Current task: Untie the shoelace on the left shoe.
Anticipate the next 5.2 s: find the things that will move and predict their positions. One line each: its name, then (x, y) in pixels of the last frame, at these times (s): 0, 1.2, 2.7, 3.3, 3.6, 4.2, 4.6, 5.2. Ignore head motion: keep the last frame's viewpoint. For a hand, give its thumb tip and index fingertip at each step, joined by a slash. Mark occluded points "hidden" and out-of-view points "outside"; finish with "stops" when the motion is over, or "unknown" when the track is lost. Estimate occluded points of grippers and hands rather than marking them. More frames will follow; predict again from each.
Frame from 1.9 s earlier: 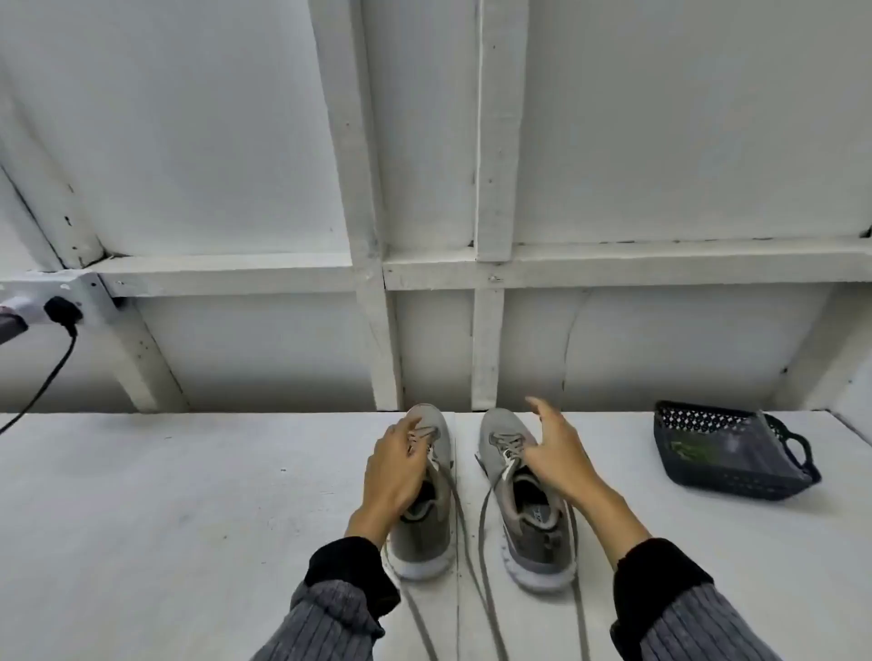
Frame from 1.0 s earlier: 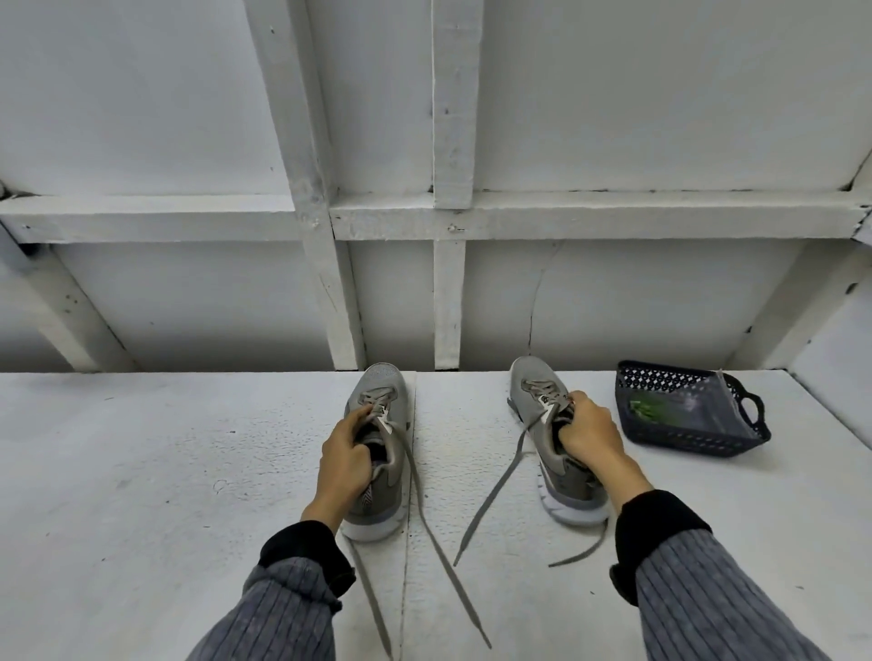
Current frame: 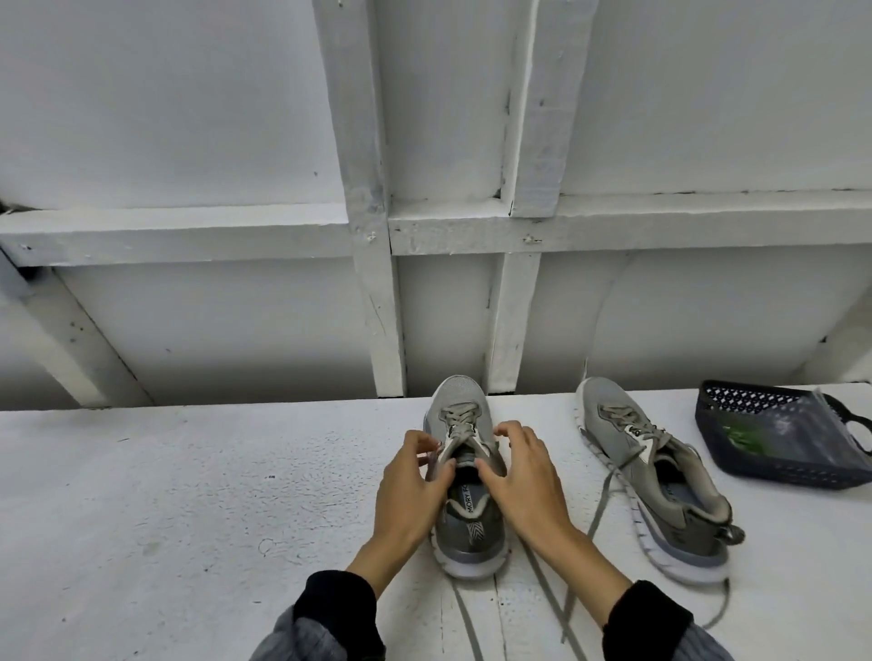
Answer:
gray shoelace: (462, 428) (462, 428) (466, 428) (477, 424) (481, 441) (483, 441) (461, 427) (466, 427)
left hand: (454, 458)/(442, 445) (453, 433)/(440, 436) (439, 443)/(438, 452) (439, 442)/(438, 455) (439, 441)/(436, 457) (447, 436)/(441, 451) (437, 431)/(437, 446) (450, 413)/(450, 420)
right hand: (478, 456)/(489, 432) (477, 426)/(480, 426) (493, 414)/(487, 407) (530, 393)/(519, 396) (505, 403)/(502, 410) (520, 443)/(519, 442) (480, 442)/(480, 449) (485, 443)/(488, 457)

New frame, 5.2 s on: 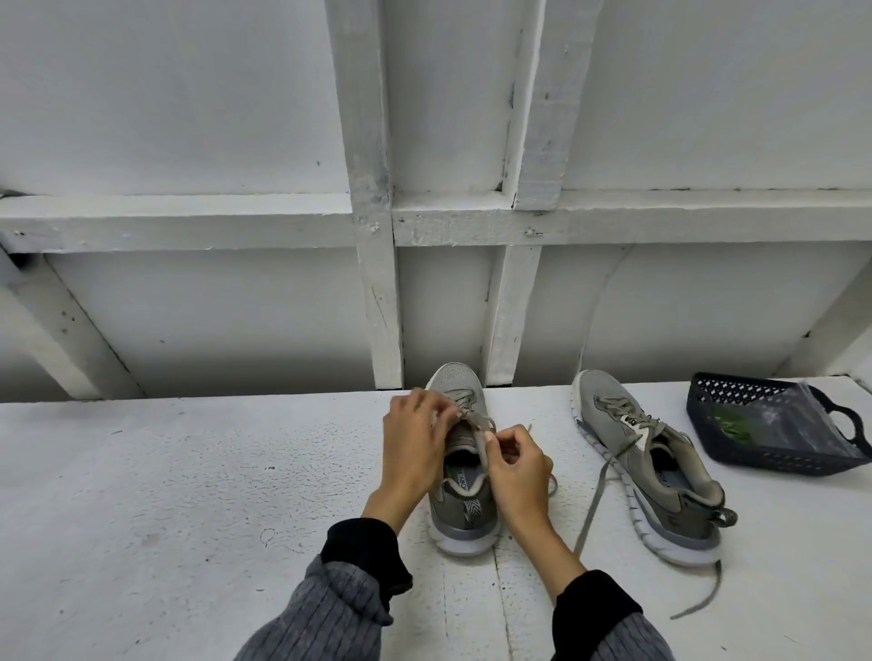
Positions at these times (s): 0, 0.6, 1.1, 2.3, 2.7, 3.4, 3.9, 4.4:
gray shoelace: (467, 417) (471, 417) (443, 425) (457, 413) (454, 408) (454, 409) (476, 404) (465, 418)
left hand: (452, 403)/(451, 410) (463, 423)/(459, 422) (362, 389)/(370, 391) (439, 416)/(436, 426) (434, 423)/(436, 426) (436, 425)/(436, 426) (436, 427)/(436, 425) (446, 426)/(446, 427)
right hand: (486, 433)/(490, 447) (487, 434)/(489, 447) (486, 434)/(489, 449) (484, 418)/(483, 435) (461, 408)/(457, 398) (470, 390)/(464, 382) (521, 369)/(515, 372) (472, 423)/(469, 413)

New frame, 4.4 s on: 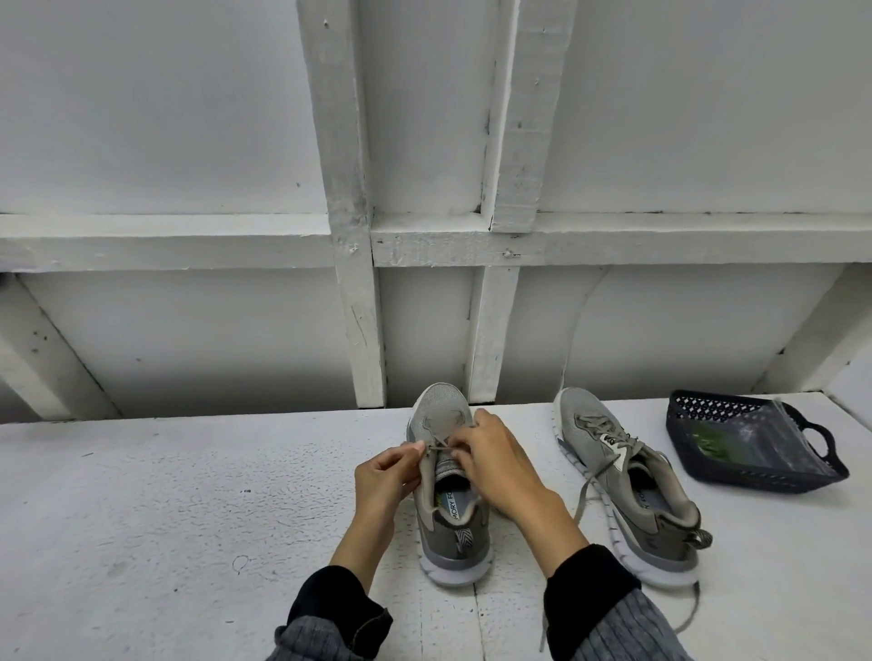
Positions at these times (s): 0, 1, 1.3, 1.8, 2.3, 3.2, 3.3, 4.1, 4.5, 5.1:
gray sneaker: (450, 489) (469, 495) (466, 492) stops
gray shoelace: (444, 439) (502, 445) (498, 439) (493, 428) (476, 438) (468, 428) (463, 427) (454, 428) (463, 430) (454, 436)
left hand: (425, 447)/(425, 449) (440, 443)/(442, 448) (435, 441)/(437, 444) (430, 437)/(433, 440) (447, 435)/(444, 437) (471, 435)/(465, 440) (446, 419)/(446, 428) (410, 407)/(416, 413) (462, 431)/(462, 431) (407, 394)/(413, 396)
right hand: (451, 445)/(448, 434) (579, 386)/(533, 408) (571, 418)/(552, 404) (569, 400)/(556, 378) (509, 450)/(511, 446) (495, 446)/(488, 462) stops

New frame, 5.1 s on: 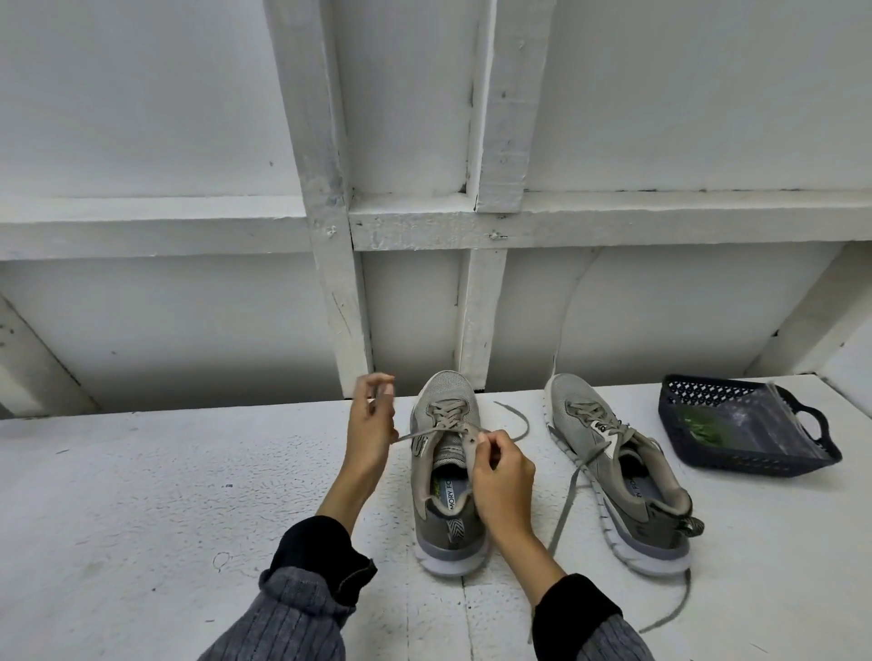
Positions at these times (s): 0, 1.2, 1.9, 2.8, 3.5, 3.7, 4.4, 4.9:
left hand: (391, 383)/(397, 386) (446, 427)/(435, 428) (411, 421)/(414, 440) (418, 427)/(416, 437) stops
right hand: (482, 437)/(476, 452) (466, 421)/(464, 432) (489, 421)/(483, 443) (432, 427)/(434, 421) (430, 420)/(430, 407) (448, 403)/(441, 407) (434, 426)/(432, 423) (434, 427)/(432, 429)

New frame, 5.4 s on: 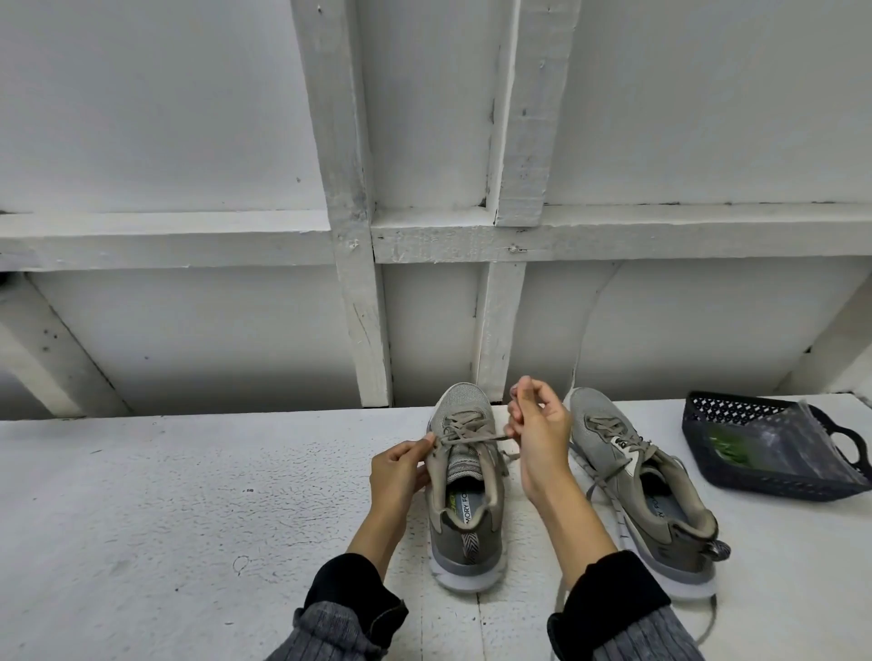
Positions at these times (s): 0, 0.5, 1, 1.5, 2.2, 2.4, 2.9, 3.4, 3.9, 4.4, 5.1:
gray shoelace: (476, 435) (478, 434) (467, 427) (467, 427) (461, 425) (462, 425) (470, 426) (452, 429) (469, 423) (448, 429) (466, 425)
left hand: (434, 438)/(437, 451) (434, 436)/(440, 452) (454, 433)/(450, 444) (440, 435)/(440, 442) (425, 411)/(433, 415) (436, 408)/(437, 401) (464, 417)/(465, 423) (409, 409)/(397, 395) (467, 420)/(472, 429) (403, 424)/(407, 431) (461, 432)/(454, 434)
right hand: (522, 379)/(512, 392) (511, 449)/(514, 446) (476, 432)/(483, 446) (510, 438)/(504, 462) (506, 437)/(506, 458) (506, 436)/(506, 459) (508, 437)/(508, 460) (506, 437)/(507, 462) (505, 435)/(506, 460) (506, 437)/(508, 461) (481, 427)/(482, 438)

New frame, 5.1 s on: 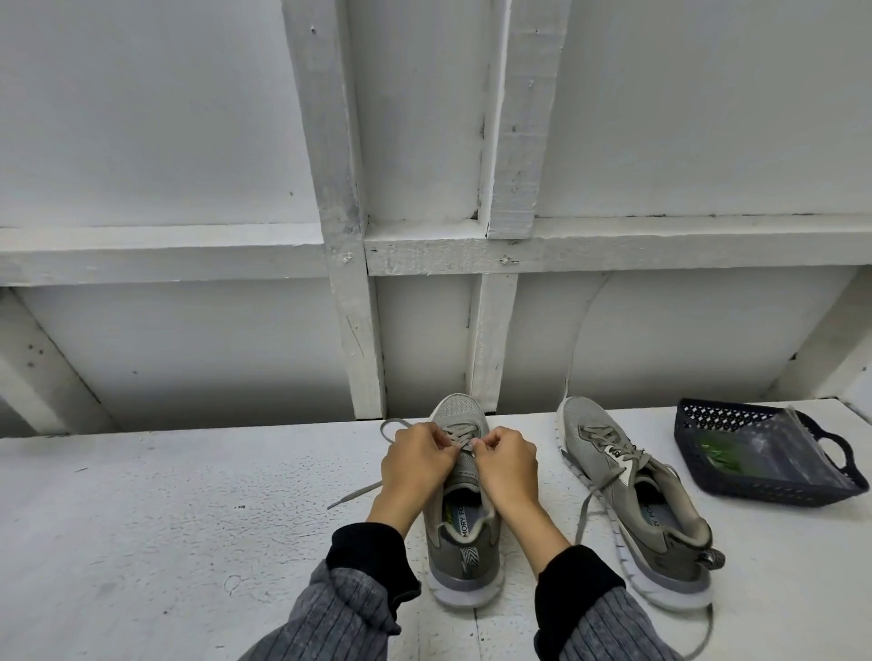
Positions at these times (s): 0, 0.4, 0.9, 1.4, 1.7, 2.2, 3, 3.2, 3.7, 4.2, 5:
gray shoelace: (461, 436) (459, 444) (456, 440) (461, 439) (447, 440) (470, 438) (487, 444) (486, 448) (458, 442) (466, 439) (468, 439)
left hand: (456, 443)/(448, 445) (435, 447)/(433, 452) (428, 453)/(433, 453) (431, 453)/(433, 455) (432, 453)/(431, 457) (431, 452)/(431, 459) (429, 454)/(429, 465) (427, 454)/(428, 464) (437, 448)/(438, 459) (452, 446)/(468, 432) (460, 432)/(467, 435)
right hand: (476, 437)/(477, 449) (497, 441)/(499, 456) (466, 435)/(466, 423) (491, 427)/(488, 430) (460, 428)/(450, 418) (507, 397)/(501, 399) (524, 374)/(515, 382) (514, 385)/(509, 391) (470, 439)/(483, 449) (499, 450)/(494, 476) (502, 446)/(493, 471)

